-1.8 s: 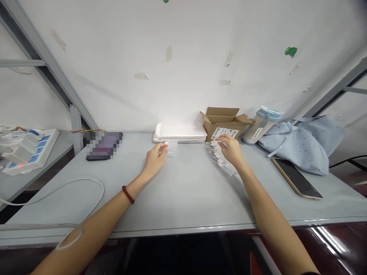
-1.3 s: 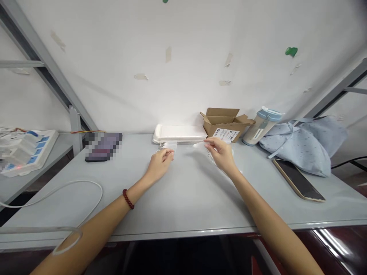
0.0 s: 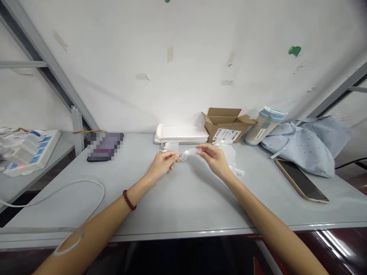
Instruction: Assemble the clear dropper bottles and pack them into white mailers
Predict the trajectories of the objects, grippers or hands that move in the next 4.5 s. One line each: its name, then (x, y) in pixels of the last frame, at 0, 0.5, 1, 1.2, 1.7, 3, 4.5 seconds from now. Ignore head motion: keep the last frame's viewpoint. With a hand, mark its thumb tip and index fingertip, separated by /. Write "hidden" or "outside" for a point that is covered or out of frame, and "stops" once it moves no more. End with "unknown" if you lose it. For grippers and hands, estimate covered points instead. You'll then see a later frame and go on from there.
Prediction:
clear dropper bottle with white cap: (191, 153) (190, 153) (189, 156) (186, 159) (186, 159) (187, 157) (169, 155)
left hand: (180, 154)/(181, 158) (180, 154)/(181, 159) (180, 157)/(180, 163) (179, 158)/(178, 166) (180, 159)/(178, 166) (179, 157)/(177, 164) (164, 148)/(162, 146)
right hand: (198, 152)/(196, 149) (197, 153)/(194, 150) (196, 154)/(191, 153) (194, 158)/(188, 156) (193, 160)/(187, 157) (195, 156)/(190, 154) (233, 146)/(226, 146)

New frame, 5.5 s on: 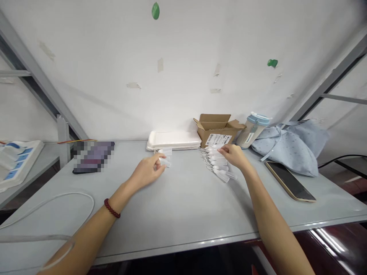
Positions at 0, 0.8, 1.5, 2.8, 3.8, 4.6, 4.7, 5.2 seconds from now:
clear dropper bottle with white cap: (217, 150) (186, 161) (185, 161) (184, 164) (180, 169) (182, 164) (181, 164) (180, 170)
left hand: (165, 165)/(166, 159) (171, 163)/(174, 166) (175, 167)/(174, 173) (175, 167)/(175, 173) (170, 172)/(172, 177) (172, 166)/(170, 173) (173, 167)/(171, 173) (173, 174)/(173, 178)
right hand: (219, 149)/(221, 154) (193, 157)/(192, 159) (192, 159)/(191, 159) (189, 162)/(190, 162) (187, 167)/(185, 167) (188, 163)/(187, 162) (188, 163)/(187, 162) (186, 168)/(186, 167)

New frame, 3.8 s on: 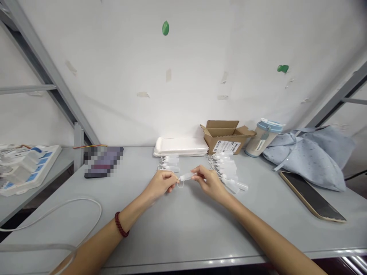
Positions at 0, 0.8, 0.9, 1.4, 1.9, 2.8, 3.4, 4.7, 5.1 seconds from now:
clear dropper bottle with white cap: (186, 177) (188, 172) (188, 172) (186, 178) (187, 178) (187, 172) (170, 166) hidden hidden
clear dropper bottle with white cap: hidden hidden hidden hidden hidden hidden hidden (225, 161) (210, 159)
left hand: (177, 180)/(179, 185) (178, 174)/(177, 181) (179, 175)/(178, 181) (180, 182)/(180, 187) (181, 184)/(181, 187) (179, 173)/(178, 178) (163, 158)/(164, 162) (172, 166)/(171, 170) (176, 168)/(175, 171)
right hand: (193, 175)/(192, 175) (195, 171)/(194, 169) (194, 171)/(194, 170) (193, 176)/(192, 176) (192, 175)/(192, 176) (194, 172)/(192, 170) (214, 156)/(212, 160) (226, 164)/(224, 162) (210, 161)/(209, 158)

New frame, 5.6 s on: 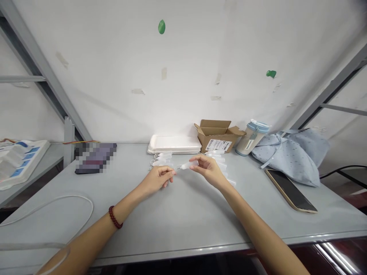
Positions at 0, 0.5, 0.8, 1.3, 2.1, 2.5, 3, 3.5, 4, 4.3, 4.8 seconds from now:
clear dropper bottle with white cap: (187, 166) (185, 168) (185, 169) (181, 173) (183, 171) (181, 175) (167, 175) (161, 176) (160, 181) (163, 174) hidden
clear dropper bottle with white cap: hidden hidden hidden hidden hidden hidden hidden hidden (217, 154) (218, 153) (199, 154)
left hand: (177, 172)/(176, 178) (176, 170)/(175, 177) (176, 170)/(173, 178) (175, 173)/(170, 180) (175, 169)/(173, 177) (174, 174)/(171, 180) (159, 174)/(153, 180) (150, 175)/(145, 181) (160, 182)/(158, 180) (162, 178)/(159, 178) (171, 170)/(168, 176)
right hand: (190, 166)/(190, 163) (188, 168)/(188, 165) (187, 169)/(188, 166) (185, 175)/(183, 174) (187, 171)/(185, 170) (184, 176)/(182, 175) (201, 160)/(199, 160) (215, 154)/(213, 149) (218, 155)/(215, 149) (221, 153)/(217, 149) (203, 154)/(202, 152)

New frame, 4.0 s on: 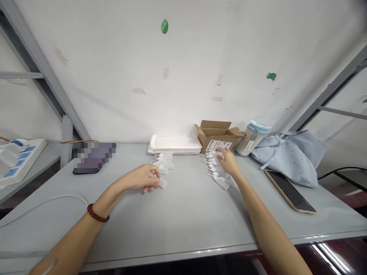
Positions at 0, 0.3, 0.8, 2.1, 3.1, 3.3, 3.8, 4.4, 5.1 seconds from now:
clear dropper bottle with white cap: (161, 182) (164, 174) hidden hidden hidden hidden hidden (161, 186) (161, 186)
clear dropper bottle with white cap: (217, 155) (218, 154) (200, 155) (185, 169) (182, 176) (182, 171) (183, 169) (165, 167) (167, 167)
left hand: (161, 183)/(158, 181) (162, 179)/(160, 179) (172, 170)/(169, 176) (174, 171)/(172, 178) (175, 177)/(172, 185) (176, 173)/(173, 180) (174, 170)/(173, 178) (158, 165)/(153, 171) (152, 157)/(151, 161)
right hand: (218, 155)/(215, 150) (221, 154)/(217, 149) (204, 155)/(202, 152) (189, 168)/(187, 165) (187, 174)/(183, 173) (187, 171)/(184, 170) (187, 170)/(185, 167) (215, 152)/(213, 154) (215, 153)/(213, 155)

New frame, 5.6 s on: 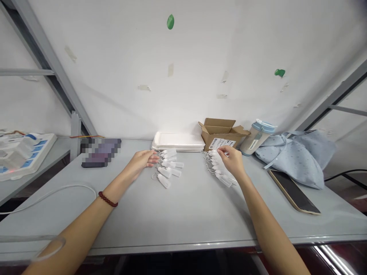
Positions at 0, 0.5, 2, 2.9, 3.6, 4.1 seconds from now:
clear dropper bottle with white cap: hidden (219, 154) (215, 157) (190, 175) stops
left hand: (157, 150)/(157, 154) (157, 151)/(158, 154) (168, 157)/(168, 161) (180, 172)/(180, 173) (183, 179)/(182, 182) (185, 180)/(183, 183)
right hand: (219, 150)/(217, 152) (222, 155)/(219, 152) (209, 155)/(209, 157) (186, 171)/(186, 177) (187, 167)/(188, 172) (186, 170)/(186, 174)

